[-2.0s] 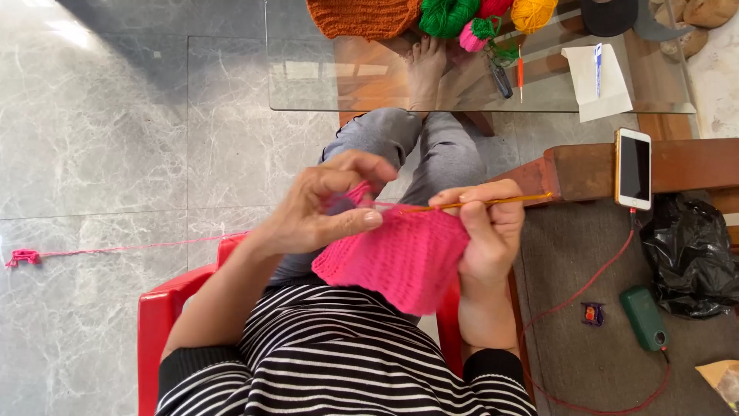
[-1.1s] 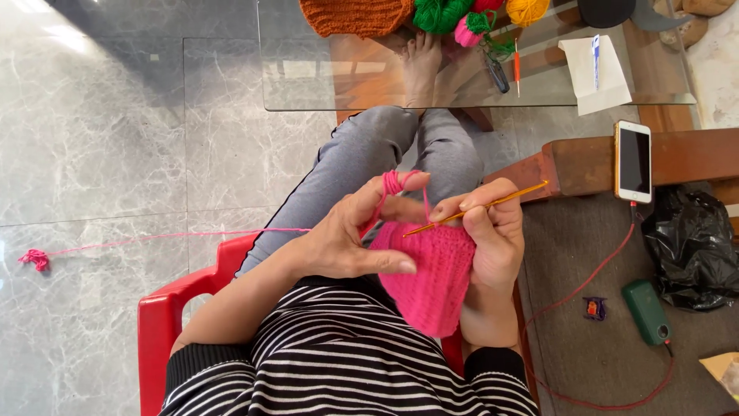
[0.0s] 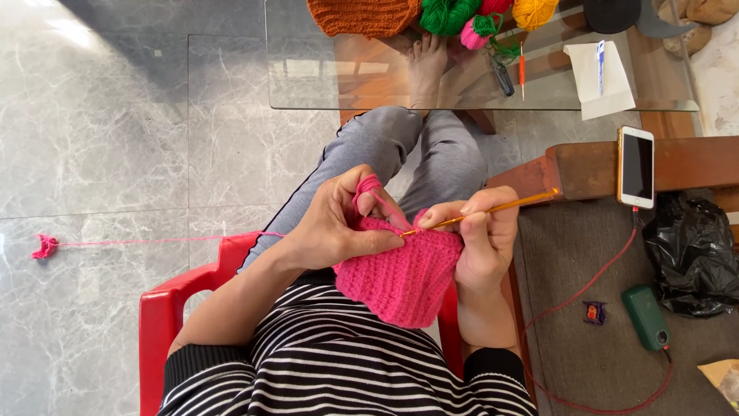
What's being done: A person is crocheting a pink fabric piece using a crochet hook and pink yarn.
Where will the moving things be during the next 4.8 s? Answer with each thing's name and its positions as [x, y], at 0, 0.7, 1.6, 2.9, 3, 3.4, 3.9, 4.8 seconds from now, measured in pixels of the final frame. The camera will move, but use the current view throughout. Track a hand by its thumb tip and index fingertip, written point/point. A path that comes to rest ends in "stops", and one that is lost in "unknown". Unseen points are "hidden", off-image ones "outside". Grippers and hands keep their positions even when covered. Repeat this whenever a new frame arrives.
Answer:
pink crocheted fabric: [400, 273] [398, 226] [393, 272] [375, 257] [377, 255] [386, 266] [383, 260] [371, 252]
gold crochet hook: [480, 213] [418, 253] [477, 213] [425, 229] [441, 226] [485, 237] [442, 232] [467, 251]
left hand: [409, 247]/[364, 215] [406, 210]/[365, 211] [401, 233]/[375, 218] [411, 241]/[378, 133] [407, 236]/[380, 128] [402, 234]/[409, 166] [410, 227]/[400, 145] [393, 227]/[394, 153]
right hand: [479, 214]/[475, 212] [404, 235]/[408, 245] [476, 209]/[475, 211] [418, 236]/[421, 232] [433, 230]/[432, 222] [478, 233]/[475, 233] [428, 230]/[434, 225] [456, 255]/[450, 243]

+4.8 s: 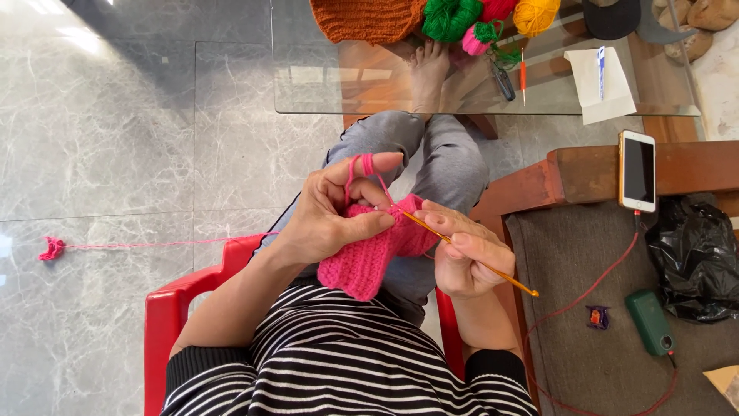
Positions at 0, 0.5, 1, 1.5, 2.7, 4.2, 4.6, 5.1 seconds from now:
pink crocheted fabric: [372, 251] [385, 266] [388, 264] [362, 270] [409, 272] [394, 263] [396, 264] [378, 240]
gold crochet hook: [465, 251] [466, 256] [460, 256] [481, 254] [462, 210] [479, 221] [479, 229] [407, 227]
left hand: [393, 227]/[395, 155] [403, 231]/[398, 155] [407, 224]/[398, 151] [384, 248]/[411, 206] [378, 232]/[376, 210] [401, 229]/[389, 151] [400, 226]/[394, 155] [394, 209]/[368, 137]
right hand: [455, 254]/[449, 243] [454, 262]/[454, 253] [450, 262]/[452, 251] [469, 258]/[466, 249] [457, 211]/[455, 211] [472, 222]/[471, 216] [463, 225]/[471, 223] [400, 215]/[403, 225]

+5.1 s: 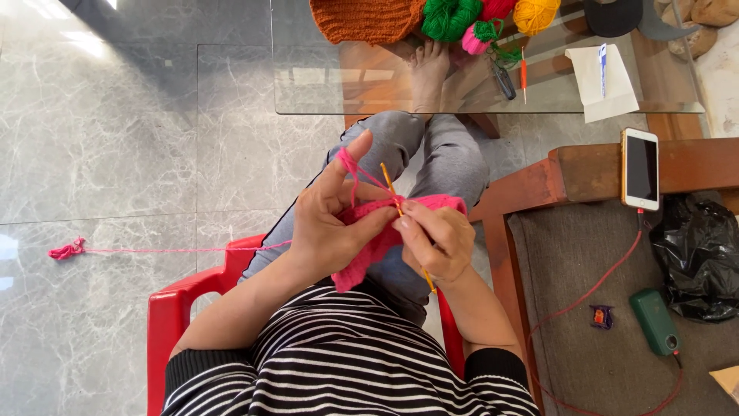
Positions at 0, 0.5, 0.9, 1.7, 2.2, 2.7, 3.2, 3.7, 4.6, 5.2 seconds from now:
pink crocheted fabric: [379, 239] [371, 254] [384, 266] [375, 251] [379, 273] [398, 265] [387, 264] [373, 264] [363, 276] [377, 265]
gold crochet hook: [408, 226] [473, 247] [467, 219] [469, 220] [467, 213] [473, 216] [455, 232] [437, 219] [482, 230] [446, 218]
small pink yarn bundle: [68, 248] [68, 248] [68, 248] [68, 248] [68, 248] [68, 248] [93, 246] stops
left hand: [395, 209]/[368, 137] [392, 226]/[387, 138] [399, 235]/[403, 157] [394, 216]/[384, 142] [390, 243]/[405, 194] [376, 221]/[356, 226] [413, 230]/[368, 123] [406, 237]/[369, 126] [391, 268]/[432, 185] [414, 244]/[400, 141]
right hand: [400, 215]/[403, 224] [456, 240]/[439, 227] [455, 217]/[458, 216] [460, 220]/[456, 217] [466, 215]/[470, 212] [470, 214]/[476, 213] [444, 233]/[457, 227] [436, 223]/[439, 219] [482, 236]/[480, 226] [443, 220]/[452, 218]

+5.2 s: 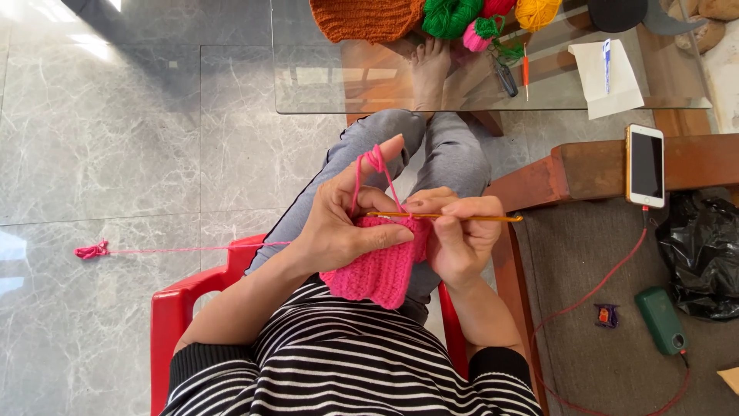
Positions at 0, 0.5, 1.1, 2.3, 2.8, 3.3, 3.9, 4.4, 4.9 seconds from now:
pink crocheted fabric: [375, 263] [383, 260] [380, 260] [385, 258] [413, 206] [368, 247] [385, 261] [412, 260] [400, 268]
gold crochet hook: [445, 216] [435, 210] [455, 222] [470, 241] [414, 254] [456, 262] [451, 215] [479, 215] [448, 225]
small pink yarn bundle: [92, 250] [92, 250] [92, 250] [92, 250] [92, 250] [92, 250] [92, 250] [97, 248] [123, 245]
left hand: [412, 242]/[397, 139] [412, 235]/[372, 125] [400, 245]/[400, 155] [388, 230]/[396, 178] [384, 200]/[380, 159] [392, 227]/[390, 153] [400, 229]/[401, 185] [356, 208]/[334, 236] [382, 182]/[383, 184]
right hand: [441, 218]/[451, 216] [432, 211]/[439, 208] [449, 226]/[450, 224] [457, 237]/[458, 232] [400, 245]/[408, 247] [445, 263]/[427, 240] [450, 210]/[456, 209] [477, 208]/[482, 209] [452, 223]/[450, 220]

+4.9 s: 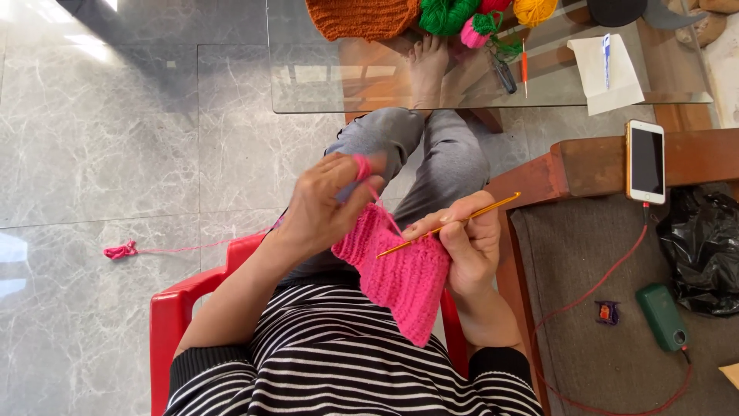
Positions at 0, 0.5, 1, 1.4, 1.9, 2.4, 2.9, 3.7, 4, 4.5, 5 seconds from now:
pink crocheted fabric: [400, 269] [405, 281] [397, 264] [380, 254] [379, 261] [386, 268] [380, 249] [368, 259] [372, 253] [389, 255] [389, 258]
gold crochet hook: [448, 225] [458, 237] [461, 246] [435, 228] [479, 241] [441, 237] [417, 227] [478, 234] [480, 241] [471, 250] [471, 253]
left hand: [380, 182]/[382, 185] [371, 190]/[360, 201] [422, 252]/[393, 144] [404, 233]/[384, 141] [393, 236]/[401, 175] [406, 241]/[405, 166] [405, 226]/[388, 145] [385, 242]/[405, 182] [394, 227]/[397, 161] [407, 225]/[399, 145] [406, 229]/[399, 162]
right hand: [452, 224]/[450, 221] [461, 236]/[459, 232] [460, 248]/[468, 240] [429, 227]/[433, 226] [477, 240]/[476, 242] [431, 235]/[444, 232] [410, 231]/[415, 230] [473, 237]/[473, 232] [468, 240]/[475, 239] [467, 255]/[471, 250] [466, 258]/[470, 252]

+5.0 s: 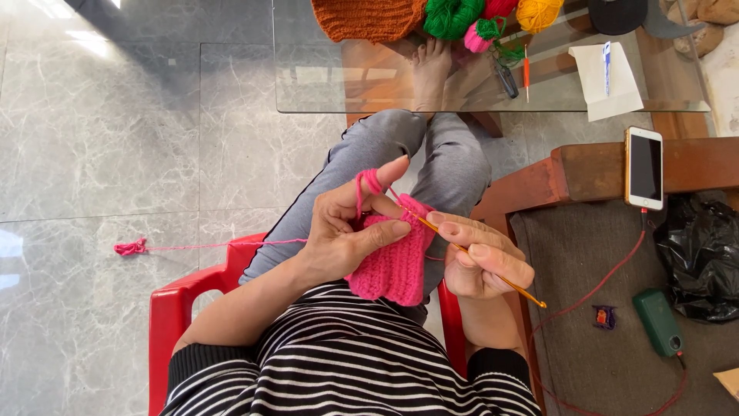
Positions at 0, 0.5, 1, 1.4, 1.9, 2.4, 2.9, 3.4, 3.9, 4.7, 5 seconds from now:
pink crocheted fabric: [393, 258] [359, 274] [390, 267] [384, 251] [391, 273] [417, 289] [383, 241] [378, 257] [372, 255] [357, 252] [369, 264]
gold crochet hook: [473, 254] [484, 261] [447, 225] [470, 223] [465, 210] [478, 224] [433, 243] [473, 201] [475, 224] [459, 252] [473, 222]
small pink yarn bundle: [131, 247] [131, 247] [131, 247] [131, 247] [131, 247] [143, 265] [178, 261] [164, 261] stops
left hand: [410, 229]/[404, 163] [380, 251]/[408, 214] [417, 245]/[415, 206] [400, 218]/[399, 206] [399, 242]/[394, 239] [388, 266]/[382, 130] [407, 229]/[358, 112] [398, 237]/[382, 134] [392, 229]/[375, 141] [379, 225]/[364, 126] [381, 231]/[380, 151]
right hand: [469, 259]/[473, 253] [480, 268]/[482, 263] [448, 225]/[452, 224] [450, 224]/[457, 221] [452, 214]/[454, 213] [466, 225]/[466, 225] [421, 234]/[425, 235] [479, 200]/[472, 201] [461, 225]/[463, 221] [455, 252]/[463, 243] [477, 219]/[479, 222]

